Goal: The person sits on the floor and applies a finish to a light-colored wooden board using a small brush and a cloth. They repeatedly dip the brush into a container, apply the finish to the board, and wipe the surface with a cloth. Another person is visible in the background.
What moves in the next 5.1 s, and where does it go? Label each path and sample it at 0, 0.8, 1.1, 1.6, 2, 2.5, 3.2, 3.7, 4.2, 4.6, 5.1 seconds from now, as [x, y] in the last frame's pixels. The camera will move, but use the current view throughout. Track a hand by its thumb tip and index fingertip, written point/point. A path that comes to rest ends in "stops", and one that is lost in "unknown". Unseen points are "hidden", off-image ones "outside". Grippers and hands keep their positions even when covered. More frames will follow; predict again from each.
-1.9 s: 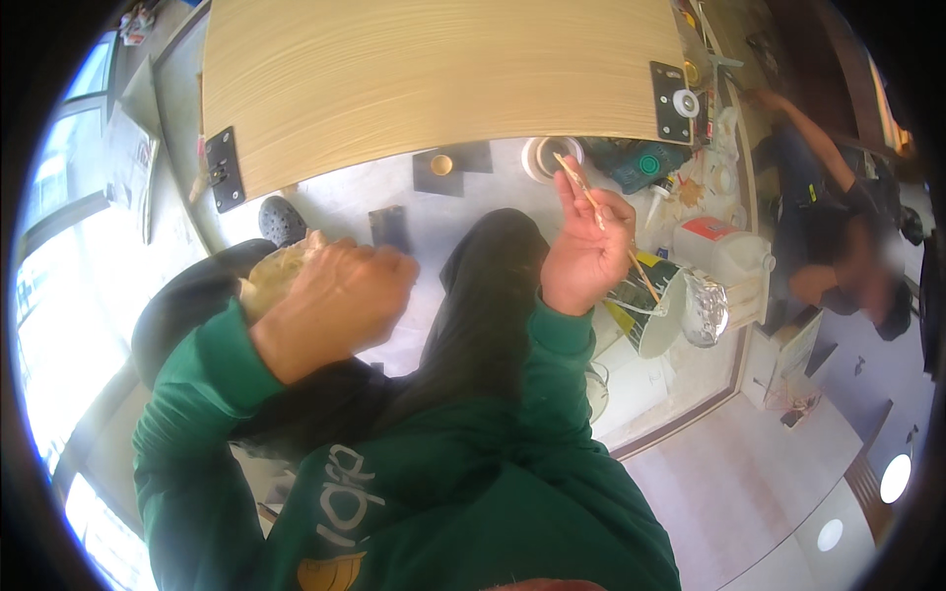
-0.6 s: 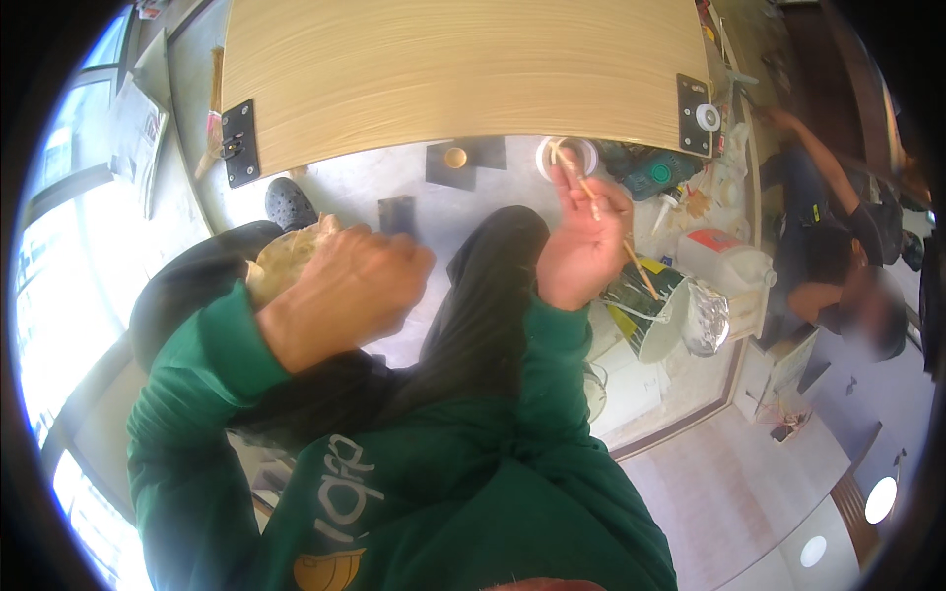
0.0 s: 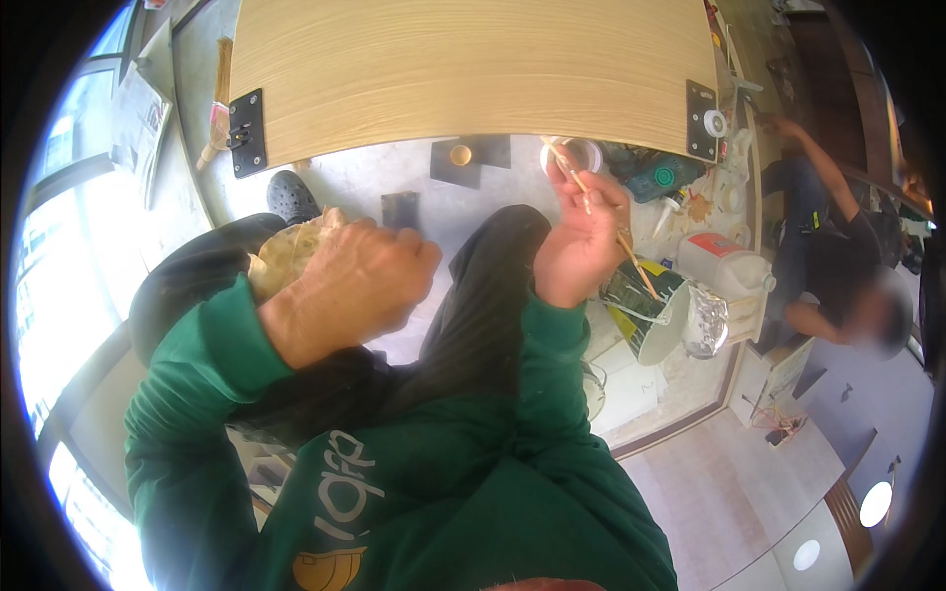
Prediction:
thin wooden paintbrush: [599, 216] [628, 212] [659, 218] [695, 227] [692, 236] [703, 243] [701, 230] [708, 230] [717, 233] [705, 236] [701, 235]
right hand: [593, 193]/[585, 173] [626, 189]/[616, 169] [661, 195]/[651, 175] [701, 206]/[692, 186] [693, 218]/[692, 197] [708, 224]/[703, 202] [702, 205]/[695, 187] [709, 201]/[703, 185] [718, 208]/[716, 192] [709, 206]/[708, 192] [699, 202]/[700, 186]

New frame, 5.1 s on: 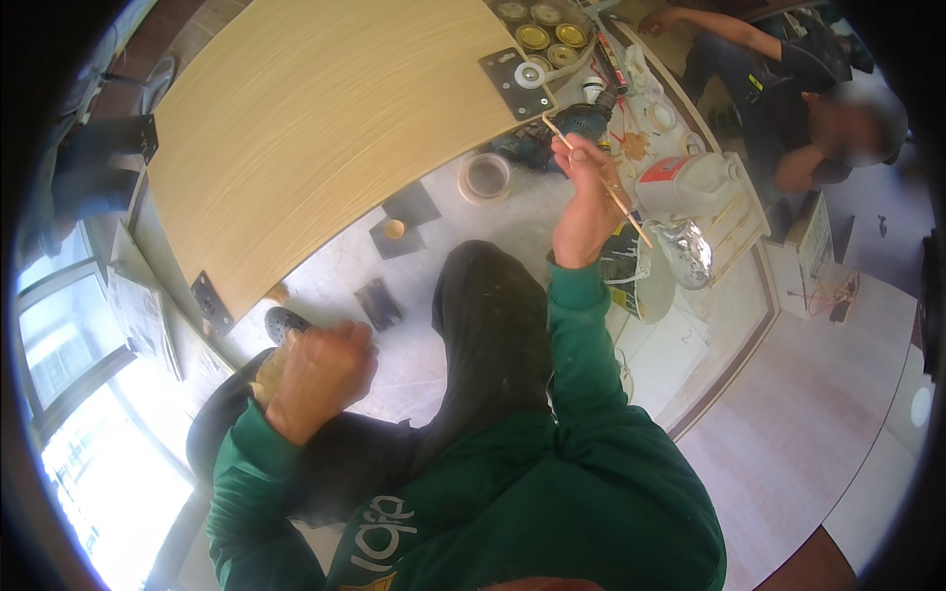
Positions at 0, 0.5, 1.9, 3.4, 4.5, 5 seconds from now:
thin wooden paintbrush: [600, 179] [614, 172] [359, 360] [155, 357] [154, 368] [242, 321]
stained beige cloth: [268, 377] [270, 374] [349, 388] [486, 174] [357, 270] [401, 412]
left hand: [368, 354]/[354, 347] [370, 353]/[355, 346] [275, 352]/[314, 302] [106, 322]/[145, 287] [104, 336]/[144, 299] [150, 342]/[200, 244]
right hand: [577, 150]/[571, 135] [592, 146]/[585, 133] [343, 398]/[342, 323] [520, 116]/[517, 119] [352, 219]/[355, 220] [376, 356]/[346, 342]

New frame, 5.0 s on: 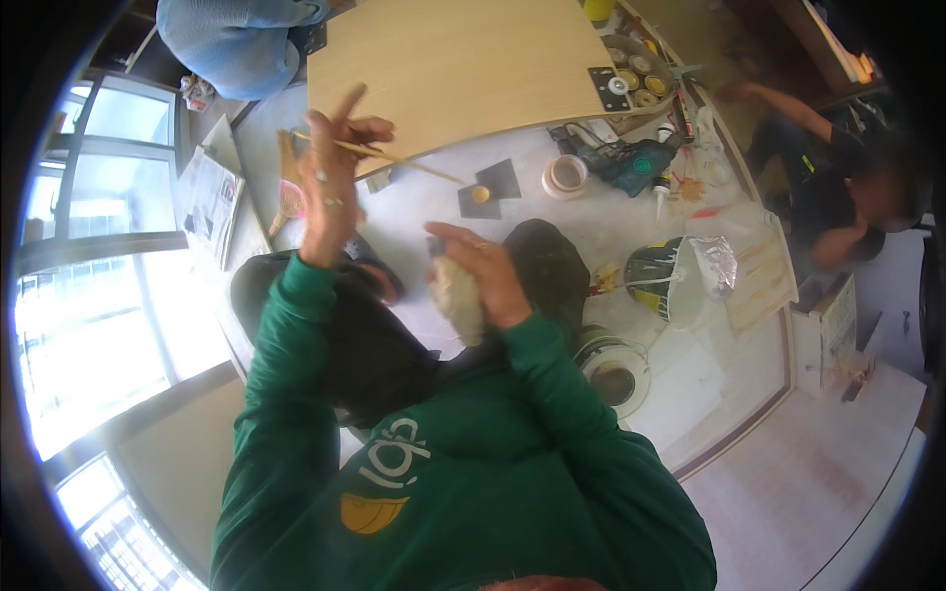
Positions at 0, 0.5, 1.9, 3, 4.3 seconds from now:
thin wooden paintbrush: [377, 154] [574, 229] [643, 222] [630, 134] [624, 135]
stained beige cloth: [457, 295] [521, 229] [421, 201] [499, 70] [499, 64]
left hand: [314, 114]/[367, 98] [518, 246]/[511, 202] [422, 108]/[448, 128] [576, 103]/[592, 103] [555, 106]/[587, 114]
right hand: [462, 230]/[434, 223] [582, 211]/[554, 183] [627, 199]/[637, 187] [633, 104]/[607, 106] [631, 102]/[604, 119]

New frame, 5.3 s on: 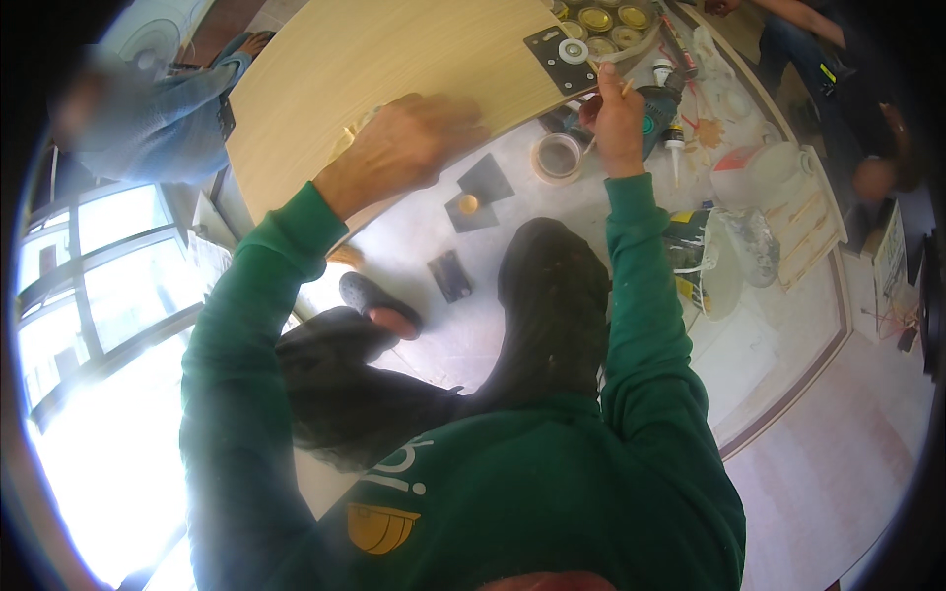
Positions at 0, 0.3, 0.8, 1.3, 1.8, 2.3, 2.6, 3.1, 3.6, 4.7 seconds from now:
thin wooden paintbrush: [606, 118] [608, 120] [608, 120] [629, 141] [646, 159] [582, 208] [523, 209] [522, 213] [537, 217] hidden
stained beige cloth: [352, 136] [336, 155] [312, 178] [291, 231] [105, 341] [348, 384] [327, 368] [330, 372] [364, 337] [387, 334]
left hand: [443, 143]/[483, 132] [422, 160]/[464, 142] [390, 189]/[433, 163] [362, 233]/[377, 213] [52, 285]/[47, 247] [387, 338]/[387, 319] [403, 343]/[394, 335] [410, 356]/[402, 344] [353, 283]/[364, 271] [345, 264]/[361, 259]
right hand: [608, 62]/[577, 79] [611, 61]/[577, 80] [608, 59]/[584, 81] [617, 64]/[596, 93] [673, 114]/[629, 110] [624, 182]/[570, 192] [517, 203]/[510, 200] [515, 207]/[506, 207] [538, 210]/[524, 208] [412, 280]/[408, 274]

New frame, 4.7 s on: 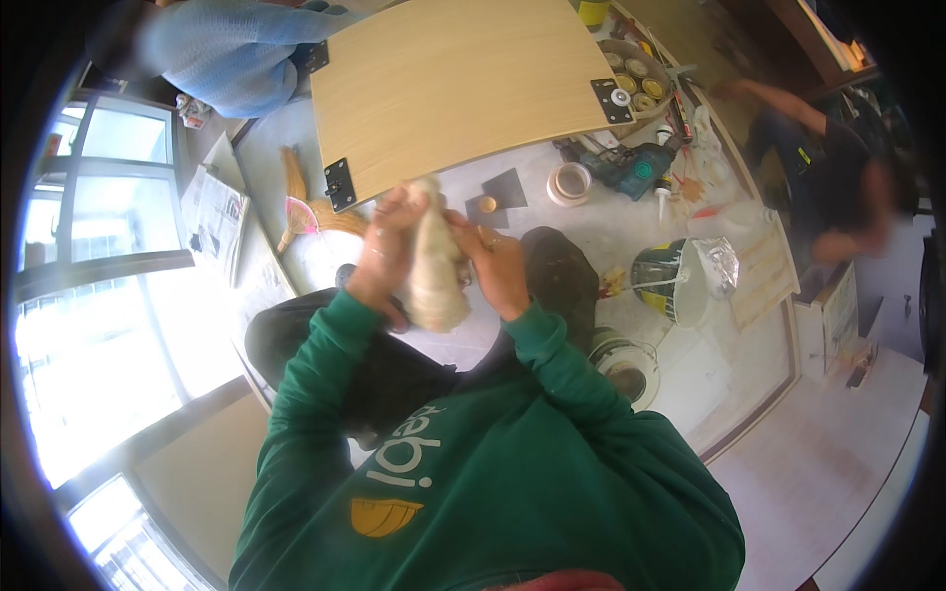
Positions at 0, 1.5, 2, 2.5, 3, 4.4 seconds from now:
thin wooden paintbrush: hidden [629, 151] [631, 153] [629, 160] [630, 160] [522, 205]
stained beige cloth: [433, 263] [476, 102] [475, 99] [466, 100] [450, 106] [348, 318]
left hand: [421, 191]/[431, 194] [539, 138]/[560, 134] [534, 139]/[557, 136] [522, 140]/[546, 136] [504, 144]/[527, 139] [422, 324]/[410, 321]
right hand: [466, 225]/[456, 224] [644, 127]/[615, 122] [644, 128]/[615, 121] [643, 128]/[617, 120] [644, 128]/[617, 122] [516, 204]/[514, 202]

